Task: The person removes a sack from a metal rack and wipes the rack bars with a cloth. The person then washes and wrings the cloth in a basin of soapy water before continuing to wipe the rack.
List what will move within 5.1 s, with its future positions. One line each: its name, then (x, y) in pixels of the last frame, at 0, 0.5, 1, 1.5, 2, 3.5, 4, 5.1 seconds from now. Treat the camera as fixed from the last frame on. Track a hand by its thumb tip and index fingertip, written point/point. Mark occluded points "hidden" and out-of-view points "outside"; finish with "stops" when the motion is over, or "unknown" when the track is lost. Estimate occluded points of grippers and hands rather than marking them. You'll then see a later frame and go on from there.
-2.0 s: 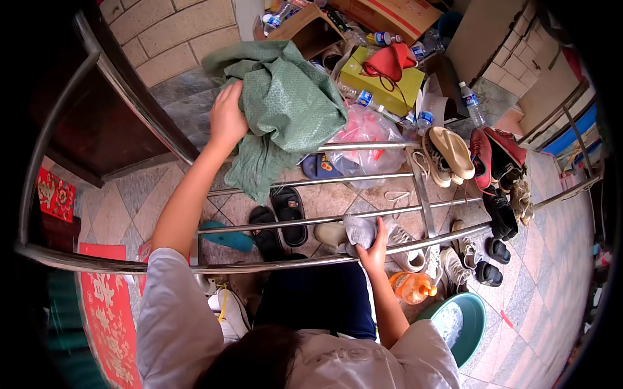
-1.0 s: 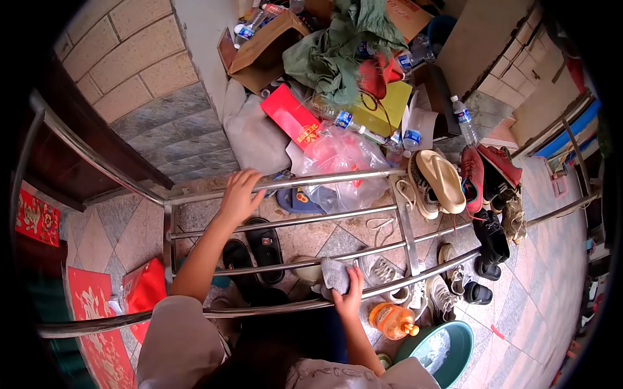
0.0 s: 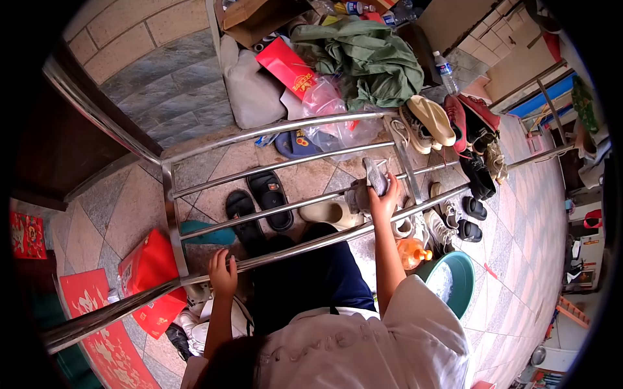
green woven sack: (362, 58) (362, 58) (362, 58) (362, 58) (362, 58) (323, 95) (329, 139) (360, 165)
grey cleaning cloth: (369, 185) (369, 190) (392, 153) (346, 145) (384, 142) (411, 169) stops
left hand: (231, 258)/(226, 251) (239, 256)/(237, 254) (258, 227)/(250, 219) (308, 201)/(304, 188) (271, 224)/(265, 213) (266, 103)/(271, 118) (300, 164)/(305, 158) (345, 282)/(315, 259)
right hand: (371, 189)/(390, 174) (374, 195)/(387, 183) (395, 147)/(413, 141) (346, 153)/(357, 136) (385, 146)/(393, 135) (358, 101)/(346, 99) (363, 154)/(354, 153) (382, 220)/(405, 194)

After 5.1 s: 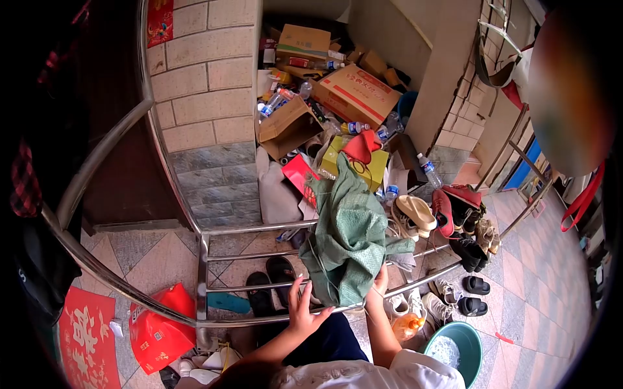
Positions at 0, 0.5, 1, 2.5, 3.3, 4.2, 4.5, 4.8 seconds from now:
green woven sack: (347, 238) (329, 66) (297, 140) stops
grey cleaning cloth: (403, 260) (403, 260) (403, 260) (347, 216) (344, 216) (299, 221) (311, 218) (244, 226)
left hand: (333, 307)/(310, 283) (303, 100)/(283, 86) (273, 306)/(271, 297) (259, 272)/(258, 269) (258, 273)/(256, 273) stops
right hand: (360, 269)/(375, 251) (338, 63)/(359, 52) (380, 293)/(398, 279) (349, 219)/(353, 211) (347, 220)/(352, 211) (309, 230)/(308, 217) (315, 226)/(322, 217) (245, 239)/(252, 223)

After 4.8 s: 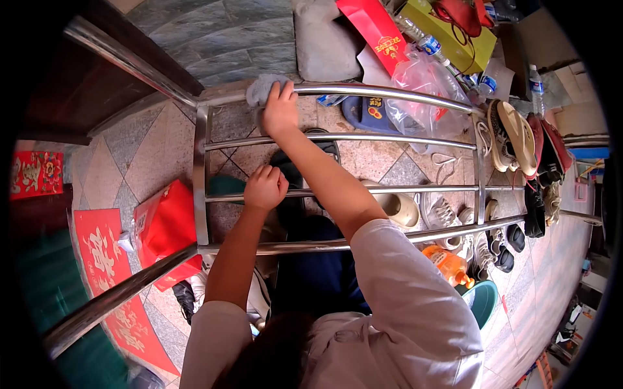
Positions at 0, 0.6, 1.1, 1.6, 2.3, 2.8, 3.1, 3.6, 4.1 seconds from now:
grey cleaning cloth: (263, 91) (340, 98) (200, 121) (263, 94) (241, 96) (227, 101) (204, 108) (253, 97) (215, 110)
right hand: (267, 109)/(279, 83) (339, 93)/(356, 82) (203, 104)/(205, 95) (275, 98)/(269, 86) (213, 107)/(210, 94) (204, 113)/(204, 102) (207, 123)/(202, 114) (266, 106)/(253, 93) (204, 103)/(215, 92)

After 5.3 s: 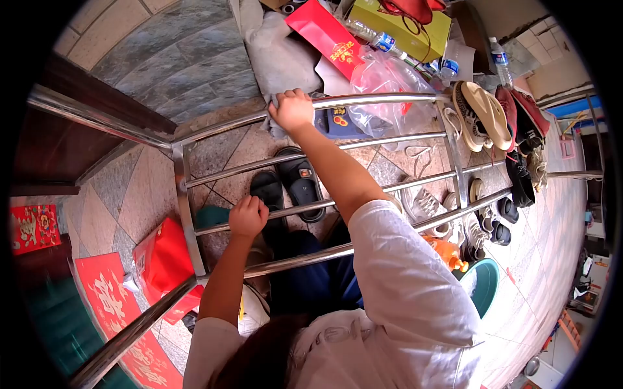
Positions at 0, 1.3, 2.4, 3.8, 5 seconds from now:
grey cleaning cloth: (277, 115) (407, 102) (242, 123) (201, 136) (263, 121)
right hand: (272, 106)/(281, 101) (416, 85)/(420, 87) (252, 135)/(246, 114) (207, 135)/(206, 129) (271, 120)/(269, 112)

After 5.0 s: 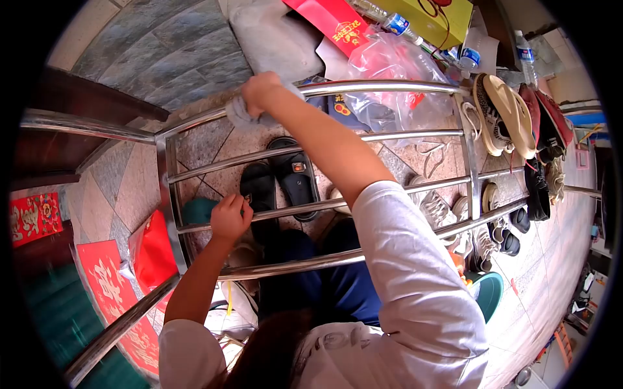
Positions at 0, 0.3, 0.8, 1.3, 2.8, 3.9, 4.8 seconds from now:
grey cleaning cloth: (248, 110) (234, 120) (342, 100) (213, 121) (433, 89) (457, 117) (459, 124)
right hand: (257, 109)/(256, 99) (235, 114)/(240, 101) (334, 95)/(344, 88) (214, 125)/(226, 106) (443, 76)/(449, 80) (464, 99)/(464, 96) (462, 106)/(461, 99)

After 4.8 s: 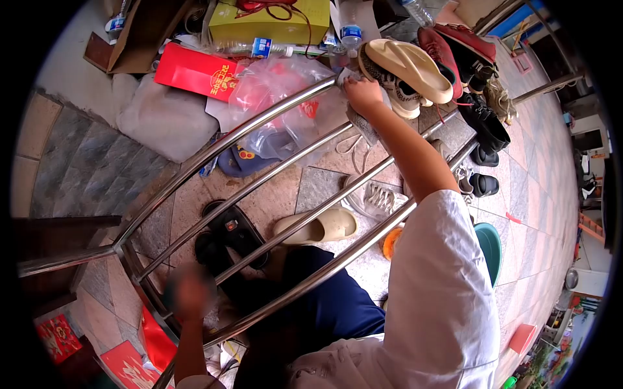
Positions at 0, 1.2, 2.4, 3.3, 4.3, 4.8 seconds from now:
grey cleaning cloth: (358, 109) (350, 93) (359, 111) (404, 174) (362, 111) (363, 115)
right hand: (352, 90)/(349, 83) (346, 80)/(343, 74) (354, 93)/(346, 85) (404, 163)/(398, 150) (350, 92)/(347, 87) (352, 92)/(347, 84)

